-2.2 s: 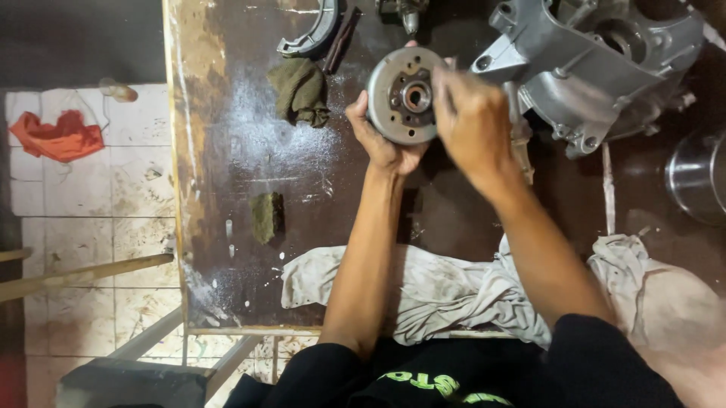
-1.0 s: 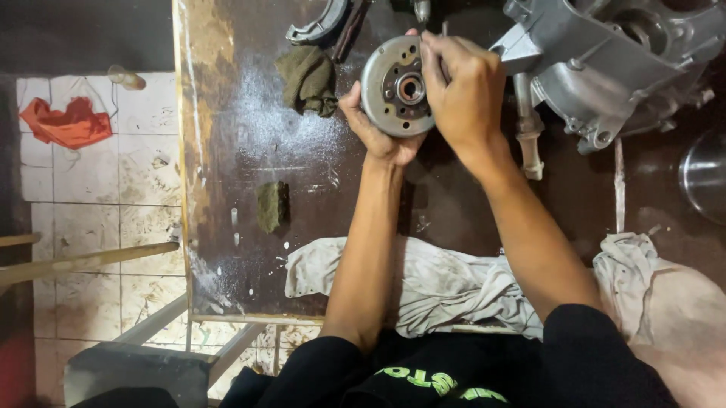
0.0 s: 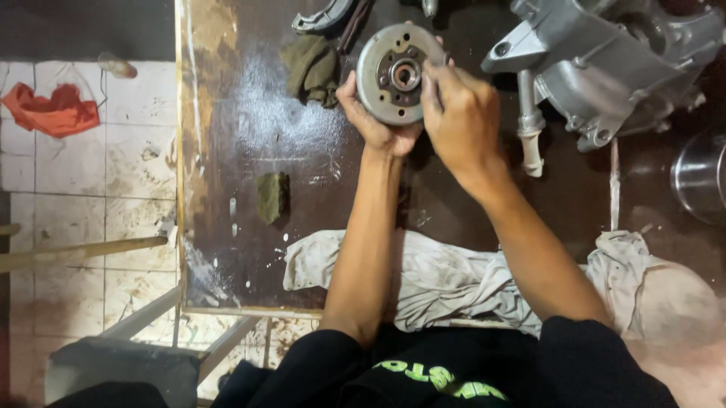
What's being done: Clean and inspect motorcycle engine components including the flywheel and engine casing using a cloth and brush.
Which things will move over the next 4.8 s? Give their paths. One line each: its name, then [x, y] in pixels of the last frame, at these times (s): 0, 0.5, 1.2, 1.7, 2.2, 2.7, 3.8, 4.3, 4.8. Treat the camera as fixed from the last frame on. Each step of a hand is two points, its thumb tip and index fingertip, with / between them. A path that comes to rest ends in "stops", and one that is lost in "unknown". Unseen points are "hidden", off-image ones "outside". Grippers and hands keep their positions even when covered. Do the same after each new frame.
round metal flywheel: [402, 74] [405, 75] [410, 82] [416, 82] [413, 73] [418, 75] [394, 70] [396, 73] [388, 77]
folded brown and grey sandpaper: [440, 70] [513, 53] [493, 70] [465, 67] [434, 90] [413, 102] [433, 83] [428, 91] [425, 83]
left hand: [350, 75]/[401, 34] [354, 71]/[417, 30] [356, 72]/[419, 34] [361, 79]/[418, 35] [361, 75]/[422, 36] [363, 83]/[429, 47] [361, 101]/[371, 41] [358, 100]/[373, 45] [345, 99]/[370, 57]
right hand: [426, 77]/[428, 70] [549, 22]/[578, 3] [498, 94]/[504, 85] [467, 101]/[447, 58] [437, 117]/[437, 87] [424, 125]/[409, 103] [430, 115]/[431, 110] [426, 119]/[429, 114] [423, 116]/[425, 114]

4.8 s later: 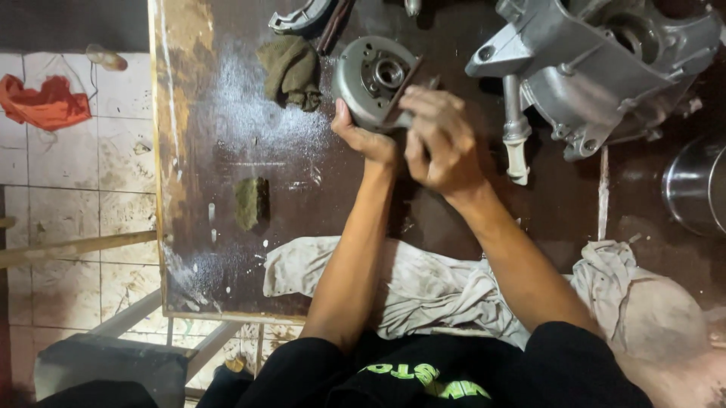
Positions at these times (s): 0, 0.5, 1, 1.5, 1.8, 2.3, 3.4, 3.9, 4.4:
round metal flywheel: [378, 82] [392, 82] [399, 87] [388, 90] [379, 91] [380, 82] [407, 90] [422, 96] [424, 99]
folded brown and grey sandpaper: [410, 93] [427, 86] [432, 87] [416, 91] [416, 95] [489, 68] [449, 78] [437, 83] [443, 83]
left hand: [333, 104]/[360, 62] [340, 85]/[386, 53] [347, 80]/[402, 61] [341, 107]/[372, 67] [357, 115]/[353, 59] [329, 87]/[390, 50] [352, 87]/[408, 62] [378, 89]/[425, 74] [384, 92]/[425, 77]
right hand: [408, 127]/[410, 125] [420, 132]/[422, 122] [433, 129]/[431, 123] [420, 127]/[424, 122] [418, 123]/[421, 119] [498, 87]/[504, 83] [451, 103]/[452, 78] [414, 121]/[432, 94] [427, 122]/[430, 103]

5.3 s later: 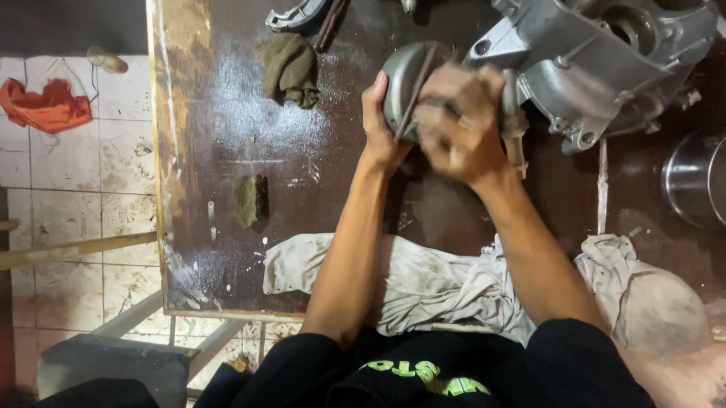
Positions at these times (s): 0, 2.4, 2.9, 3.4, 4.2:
round metal flywheel: [421, 91] [400, 88] [398, 83] [402, 82] [414, 78]
folded brown and grey sandpaper: [422, 93] hidden hidden hidden [428, 54]
left hand: [375, 82]/[428, 73] [349, 86]/[399, 40] [350, 84]/[400, 40] [350, 78]/[405, 40] [367, 83]/[405, 46]

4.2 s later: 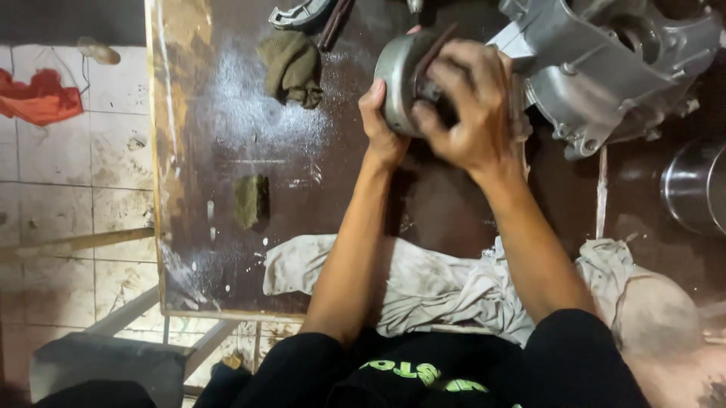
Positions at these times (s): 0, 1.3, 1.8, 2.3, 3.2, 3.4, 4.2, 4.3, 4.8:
round metal flywheel: [417, 85] [412, 86] [411, 87] [413, 84] [399, 90] [402, 92] [413, 97] stops
folded brown and grey sandpaper: [433, 62] [426, 67] [433, 62] [424, 65] [411, 74] [413, 81] [430, 81] [428, 83] [426, 72]
left hand: [371, 89]/[409, 52] [359, 83]/[409, 58] [359, 87]/[406, 67] [358, 83]/[406, 63] [350, 98]/[393, 43] [352, 97]/[396, 46] [358, 88]/[410, 63] [362, 85]/[416, 65] [357, 88]/[413, 72]
right hand: [409, 118]/[428, 82] [415, 105]/[419, 87] [412, 99]/[417, 87] [413, 95]/[419, 88] [397, 118]/[413, 74] [395, 125]/[409, 83] [413, 121]/[423, 95] [412, 121]/[420, 103] [409, 114]/[413, 111]

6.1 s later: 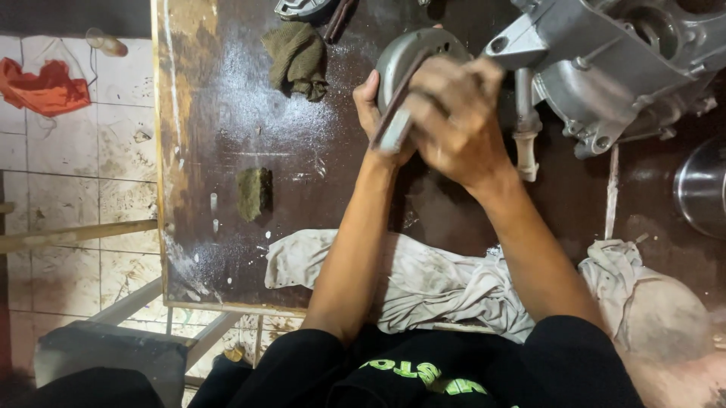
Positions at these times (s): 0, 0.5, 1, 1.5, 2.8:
round metal flywheel: [422, 77] [424, 84] [409, 83] [408, 86] [414, 80]
folded brown and grey sandpaper: [400, 108] [421, 93] [440, 67] [440, 79] [418, 72]
left hand: [364, 78]/[416, 66] [367, 79]/[419, 64] [366, 101]/[401, 34] [370, 100]/[400, 35] [371, 95]/[407, 30]
right hand: [423, 95]/[420, 87] [425, 99]/[435, 84] [442, 82]/[450, 72] [435, 86]/[446, 72] [426, 88]/[428, 75]

